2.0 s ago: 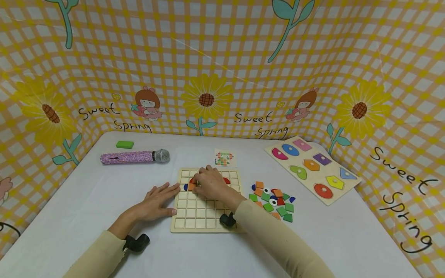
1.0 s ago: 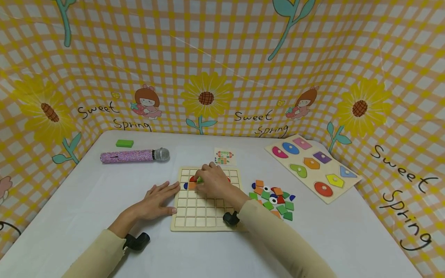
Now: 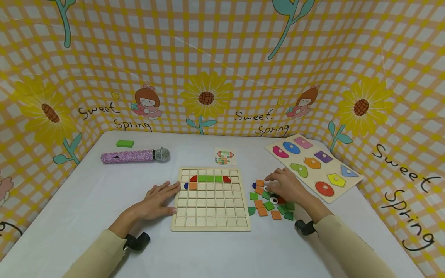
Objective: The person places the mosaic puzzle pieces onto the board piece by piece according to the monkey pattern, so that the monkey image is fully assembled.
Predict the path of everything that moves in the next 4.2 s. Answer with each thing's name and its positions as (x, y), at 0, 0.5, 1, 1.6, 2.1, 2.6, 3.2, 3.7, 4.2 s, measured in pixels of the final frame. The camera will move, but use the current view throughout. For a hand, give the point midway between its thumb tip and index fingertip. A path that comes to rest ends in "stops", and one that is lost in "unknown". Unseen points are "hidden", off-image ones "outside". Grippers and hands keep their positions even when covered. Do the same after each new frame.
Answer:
round white eye tile: (267, 188) (268, 189) (267, 189) (248, 187) (214, 185) (202, 185) stops
right hand: (277, 184) (281, 187) (279, 189) (259, 187) (228, 185) (215, 183) (215, 184) (217, 183) (246, 182)

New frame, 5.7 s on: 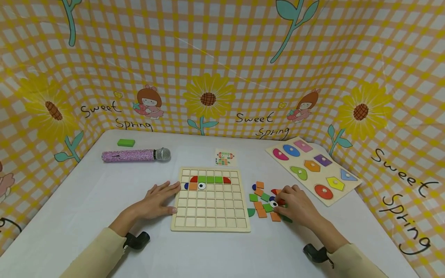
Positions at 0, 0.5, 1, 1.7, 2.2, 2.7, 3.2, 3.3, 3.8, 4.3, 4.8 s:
round white eye tile: (274, 204) (272, 203) (242, 193) (220, 186) stops
right hand: (285, 205) (282, 203) (251, 193) (231, 186) (230, 186) (234, 186) (266, 184) (272, 185) (290, 190) stops

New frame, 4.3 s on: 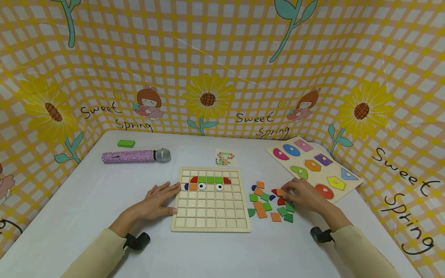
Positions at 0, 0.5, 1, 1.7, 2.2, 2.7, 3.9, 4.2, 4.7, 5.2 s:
orange square tile: (281, 192) (278, 191) (255, 187) (231, 187) stops
right hand: (293, 192) (290, 191) (268, 188) (244, 187) (241, 187) (241, 186) (302, 190) (303, 192) (303, 203) (299, 202)

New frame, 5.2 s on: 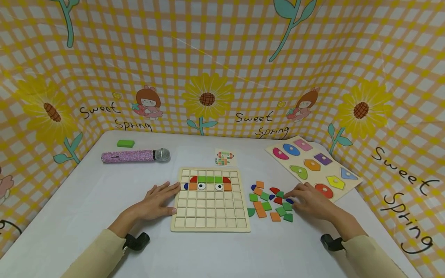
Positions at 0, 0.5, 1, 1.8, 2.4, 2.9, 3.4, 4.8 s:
blue semicircle tile: (290, 201) (292, 202) (295, 203) (294, 203) (292, 201) (262, 190) (241, 186) (234, 187)
right hand: (299, 201) (301, 203) (303, 202) (302, 203) (301, 201) (272, 191) (250, 187) (248, 189)

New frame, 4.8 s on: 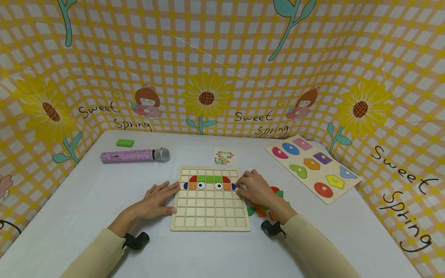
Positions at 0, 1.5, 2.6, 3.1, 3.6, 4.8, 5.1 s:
red quarter-circle tile: (277, 199) (277, 199) (277, 199) (274, 199) (275, 198) (197, 194) (192, 194)
right hand: (248, 188) (281, 195) (289, 201) (284, 201) (287, 199) (211, 194) (206, 193)

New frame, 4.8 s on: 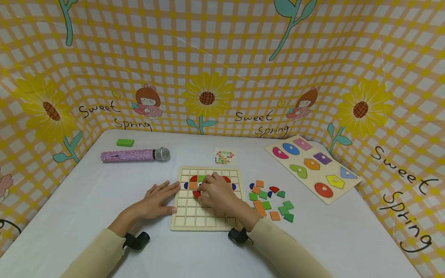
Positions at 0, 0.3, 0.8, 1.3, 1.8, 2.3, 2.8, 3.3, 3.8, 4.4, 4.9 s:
light green square tile: (266, 205) (266, 205) (266, 205) (266, 205) (266, 205) (266, 205) (266, 205) (267, 206) (267, 204) (232, 201) (206, 196)
right hand: (211, 194) (206, 193) (206, 193) (207, 192) (233, 192) (271, 202) (279, 204) (280, 204) (280, 204) (246, 200) (222, 195)

